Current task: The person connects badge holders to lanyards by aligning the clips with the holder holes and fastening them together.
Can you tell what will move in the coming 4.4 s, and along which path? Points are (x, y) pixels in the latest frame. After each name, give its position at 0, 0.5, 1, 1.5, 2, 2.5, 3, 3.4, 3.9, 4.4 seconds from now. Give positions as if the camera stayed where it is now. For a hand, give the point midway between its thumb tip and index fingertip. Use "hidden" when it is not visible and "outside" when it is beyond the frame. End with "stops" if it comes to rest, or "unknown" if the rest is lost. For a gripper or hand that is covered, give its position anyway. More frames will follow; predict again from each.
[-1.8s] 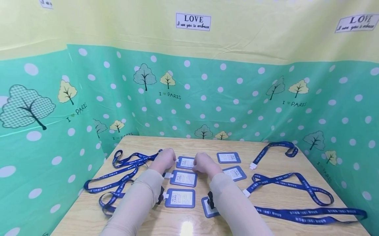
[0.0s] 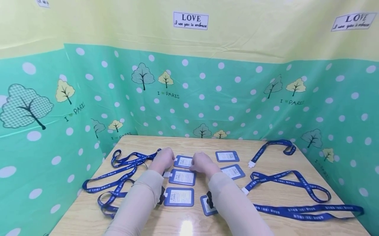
left hand: (170, 162) (169, 161) (171, 149) (175, 134) (184, 135) (195, 142) (204, 152) (208, 160) (211, 171) (213, 182)
right hand: (188, 170) (190, 165) (192, 150) (202, 138) (217, 138) (225, 143) (232, 154) (234, 163) (235, 173) (234, 186)

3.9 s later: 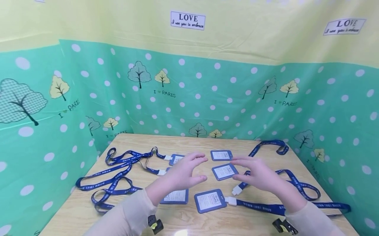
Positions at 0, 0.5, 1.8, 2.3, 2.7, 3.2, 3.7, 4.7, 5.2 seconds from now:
blue lanyard with white clip: (275, 209) (275, 209) (297, 212) (297, 213) (301, 213) (304, 214) stops
left hand: (206, 169) (207, 180) (207, 197) (209, 198) (214, 200) (217, 203) (218, 193) (212, 203) (208, 206)
right hand: (229, 171) (228, 184) (226, 206) (228, 206) (232, 207) (236, 209) stops

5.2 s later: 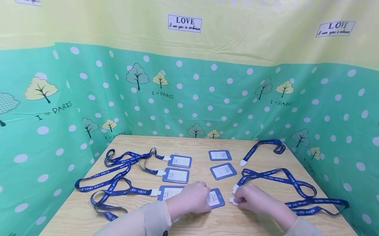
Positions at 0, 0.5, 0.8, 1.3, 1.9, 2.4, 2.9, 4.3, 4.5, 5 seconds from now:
left hand: (207, 205) (206, 206) (206, 206) (204, 206) (200, 209) stops

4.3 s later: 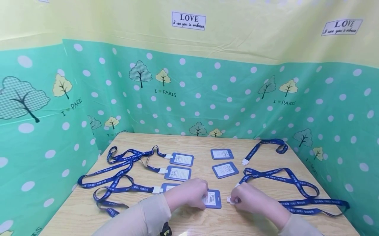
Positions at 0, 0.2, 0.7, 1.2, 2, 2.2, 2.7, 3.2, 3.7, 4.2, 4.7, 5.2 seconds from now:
right hand: (231, 207) (230, 207) (229, 207) (227, 207) (225, 207) (225, 207) (224, 205) stops

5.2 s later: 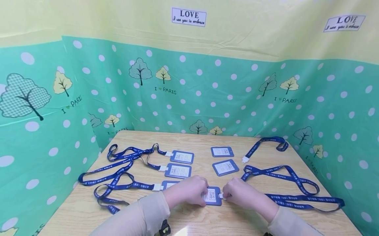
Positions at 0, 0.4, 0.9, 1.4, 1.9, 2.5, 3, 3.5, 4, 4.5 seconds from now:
blue lanyard with white clip: (288, 201) (289, 201) (287, 201) (286, 201) (285, 199) (278, 199) stops
left hand: (204, 204) (205, 204) (204, 204) (204, 204) (204, 202) (210, 171) (214, 154) (219, 152) (220, 155) (222, 163)
right hand: (222, 202) (222, 202) (221, 202) (221, 202) (219, 196) (226, 168) (235, 154) (241, 152) (241, 157) (237, 169)

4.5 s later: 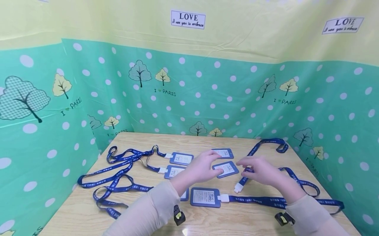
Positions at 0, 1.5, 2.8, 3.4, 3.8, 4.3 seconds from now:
blue lanyard with white clip: (296, 182) (283, 179) (289, 178) stops
left hand: (222, 165) (219, 185) (221, 184) (221, 182) (222, 173) (221, 163)
right hand: (237, 171) (236, 189) (240, 184) stops

